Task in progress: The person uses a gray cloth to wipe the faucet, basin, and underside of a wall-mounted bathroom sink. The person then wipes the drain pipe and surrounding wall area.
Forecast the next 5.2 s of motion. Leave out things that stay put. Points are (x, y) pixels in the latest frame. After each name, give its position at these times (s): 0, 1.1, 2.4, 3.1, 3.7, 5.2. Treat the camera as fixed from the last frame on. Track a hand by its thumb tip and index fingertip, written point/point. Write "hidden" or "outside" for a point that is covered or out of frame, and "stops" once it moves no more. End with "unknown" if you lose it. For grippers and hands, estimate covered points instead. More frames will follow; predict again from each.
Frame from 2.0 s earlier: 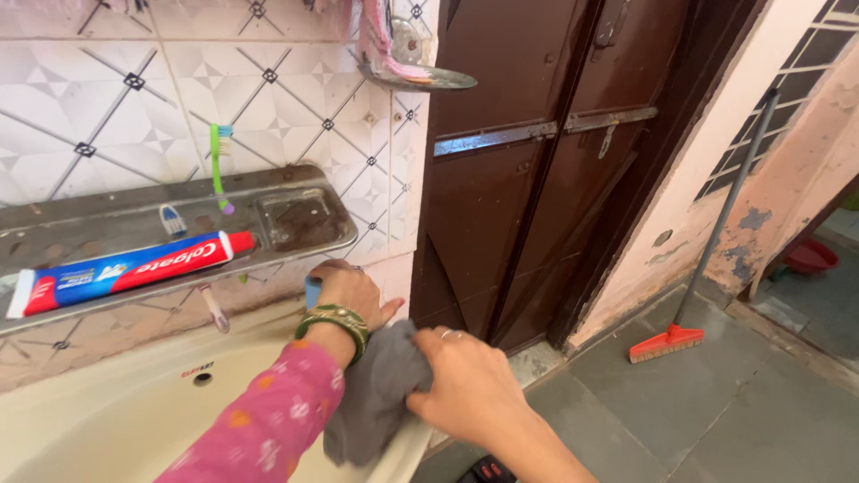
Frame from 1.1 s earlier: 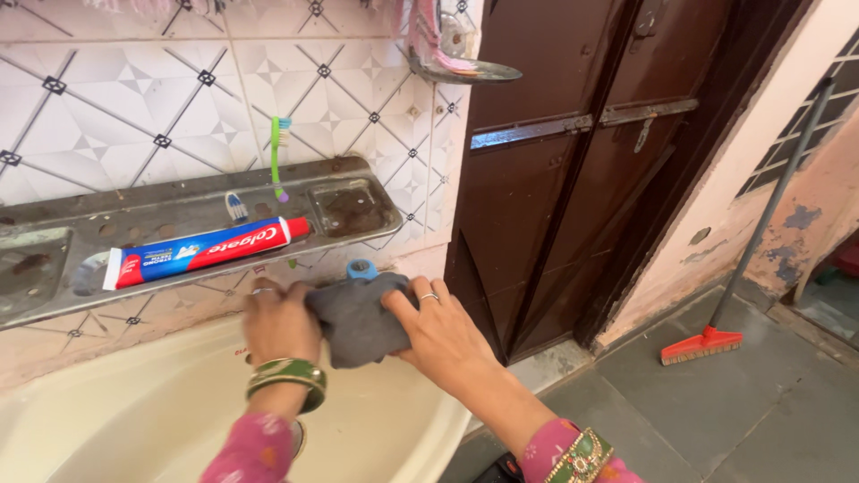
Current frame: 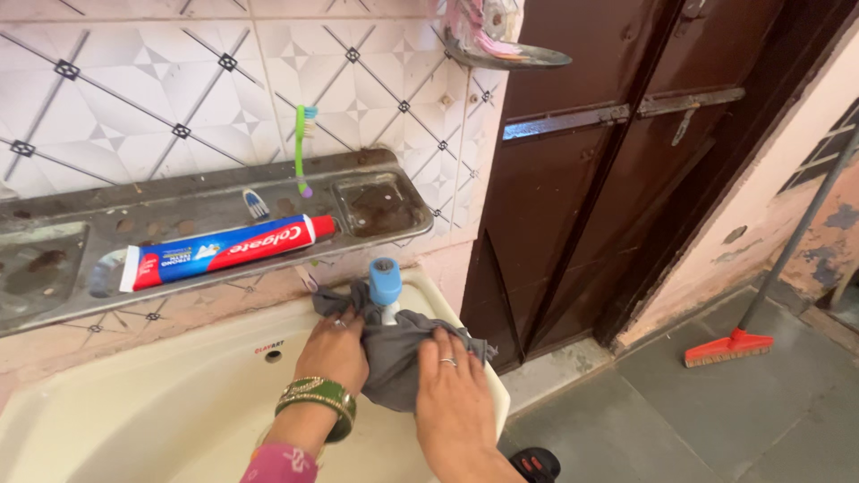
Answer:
left hand: (350, 342)/(358, 318) (351, 353)/(359, 324) (353, 366)/(359, 308) (359, 351)/(355, 297) (365, 354)/(356, 296) (365, 344)/(350, 287)
right hand: (433, 386)/(430, 338) (421, 403)/(404, 324) (415, 395)/(399, 312) (418, 379)/(398, 302) (419, 377)/(395, 300) (410, 370)/(388, 299)

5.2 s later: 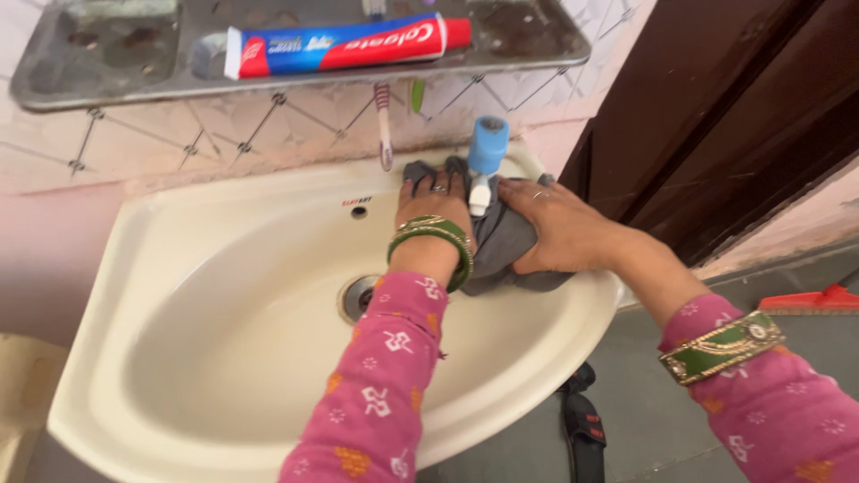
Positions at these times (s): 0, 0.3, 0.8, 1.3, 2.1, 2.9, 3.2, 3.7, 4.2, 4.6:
gray cloth: (502, 239) (508, 238) (501, 226) (508, 227) (571, 290) (550, 220) (541, 200) (538, 208) (544, 232) (526, 196)
blue and white faucet: (486, 157) (486, 157) (486, 157) (486, 157) (486, 157) (499, 167) (506, 163) (491, 170) stops
left hand: (460, 234)/(450, 168) (466, 229)/(453, 176) (462, 222)/(457, 180) (458, 220)/(463, 173) (517, 300)/(510, 283) (516, 218)/(514, 205) (527, 199)/(491, 132) (479, 194)/(476, 140) (471, 209)/(438, 148) (473, 237)/(438, 156)
right hand: (517, 269)/(500, 185) (530, 258)/(500, 184) (525, 218)/(507, 183) (542, 199)/(509, 185) (620, 250)/(571, 231) (549, 222)/(572, 169) (533, 207)/(556, 155) (525, 229)/(548, 171) (544, 252)/(559, 201) (523, 190)/(536, 162)

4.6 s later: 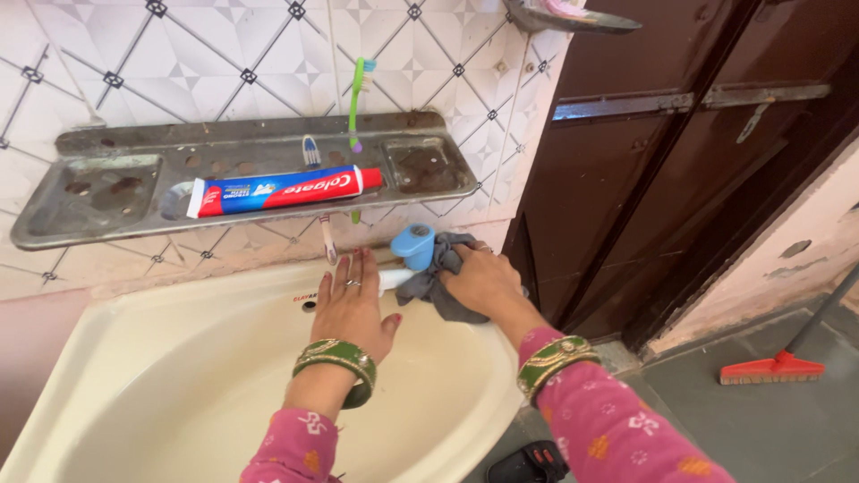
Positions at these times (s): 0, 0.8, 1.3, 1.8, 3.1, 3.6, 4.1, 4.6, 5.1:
gray cloth: (446, 278) (447, 292) (471, 327) (471, 311) (558, 386) (515, 404) (571, 355) (541, 380) (526, 397)
left hand: (396, 315)/(364, 247) (417, 348)/(379, 287) (479, 354)/(439, 331) (471, 316)/(449, 291) (512, 376)/(478, 372) (468, 364)/(448, 370) (521, 327)/(505, 324) (535, 367)/(486, 339) (507, 374)/(466, 348)
right hand: (440, 273)/(455, 248) (441, 301)/(456, 268) (475, 362)/(476, 313) (477, 323)/(474, 288) (593, 337)/(585, 332) (534, 342)/(559, 333) (621, 339)/(618, 324) (562, 332)/(566, 319) (525, 340)/(553, 305)

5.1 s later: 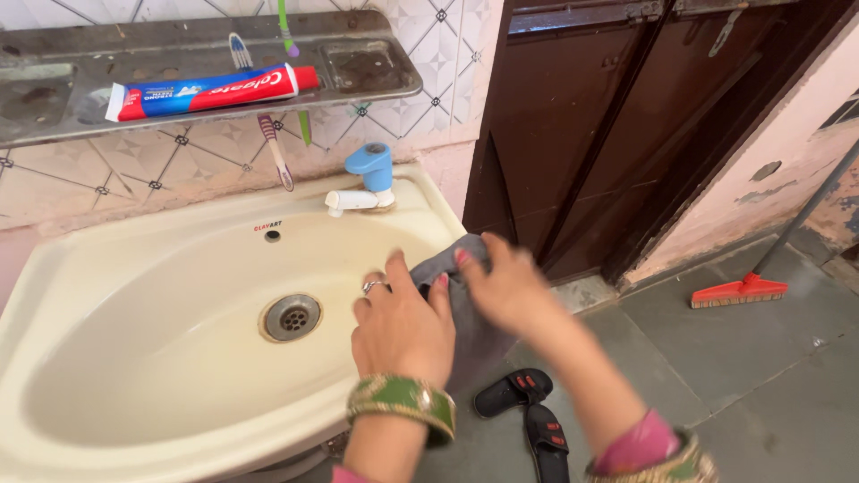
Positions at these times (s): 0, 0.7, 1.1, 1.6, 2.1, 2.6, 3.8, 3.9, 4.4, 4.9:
gray cloth: (463, 302) (465, 250) (454, 248) (467, 253) (448, 273) (428, 251) (329, 453) (340, 462) outside outside
left hand: (437, 275)/(397, 254) (446, 263)/(440, 266) (461, 261)/(434, 229) (446, 286)/(438, 285) (476, 299)/(429, 318) (485, 255)/(445, 289) (379, 475)/(286, 460) outside/(292, 474) outside outside
right hand: (463, 249)/(495, 218) (445, 246)/(469, 209) (442, 231)/(458, 203) (463, 259)/(458, 256) (449, 278)/(441, 263) (444, 273)/(441, 255) (341, 396)/(361, 400) (349, 410)/(374, 403) outside (478, 476)/(464, 423)

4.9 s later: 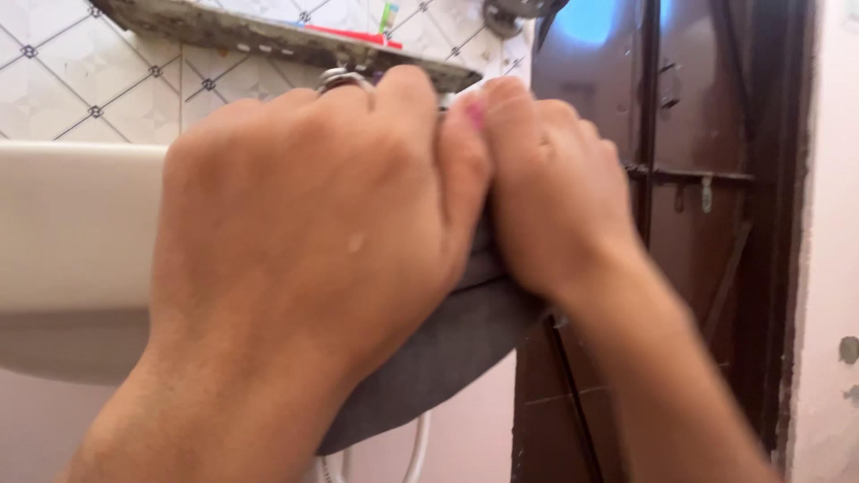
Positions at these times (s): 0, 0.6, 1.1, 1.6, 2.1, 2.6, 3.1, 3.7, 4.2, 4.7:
gray cloth: (450, 329) (430, 218) (531, 190) (356, 226) (231, 255) (349, 285) (349, 281) (287, 276) outside outside
left hand: (468, 114)/(389, 175) (428, 191)/(414, 100) (563, 244)/(551, 147) (322, 314)/(302, 182) (177, 338)/(108, 194) (305, 161)/(228, 93) (315, 88)/(253, 42) (394, 293)/(262, 78) outside outside
right hand: (503, 88)/(484, 140) (469, 153)/(483, 95) (595, 189)/(572, 133) (349, 258)/(433, 136) (238, 326)/(272, 157) (399, 85)/(404, 131) (412, 53)/(426, 115) (323, 194)/(354, 34) outside outside

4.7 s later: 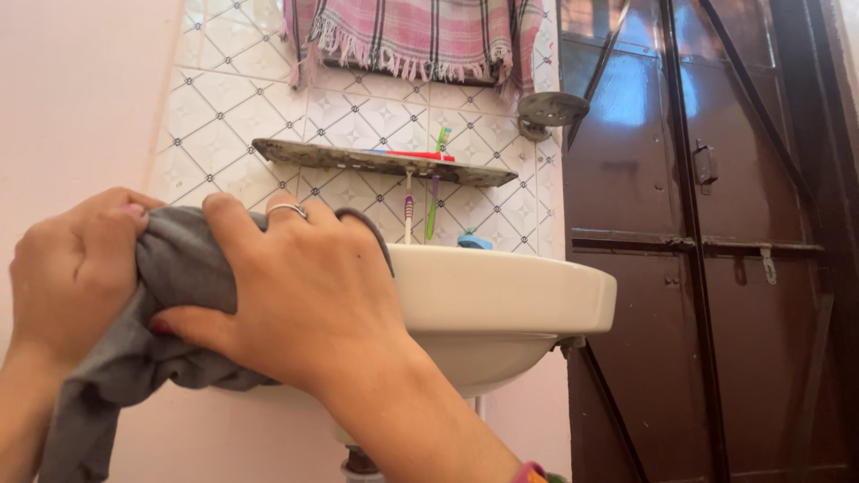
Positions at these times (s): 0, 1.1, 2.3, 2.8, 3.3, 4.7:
gray cloth: (181, 295) (527, 296) (203, 290) (296, 290) (451, 284) (210, 308)
left hand: (125, 206)/(158, 212) (552, 303)/(514, 223) (157, 300)/(130, 227) (269, 312)/(239, 221) (455, 361)/(474, 288) (233, 374)/(142, 298)
right hand: (164, 326)/(228, 221) (524, 317)/(551, 225) (190, 342)/(207, 197) (294, 355)/(319, 237) (454, 372)/(519, 302) (248, 342)/(219, 216)

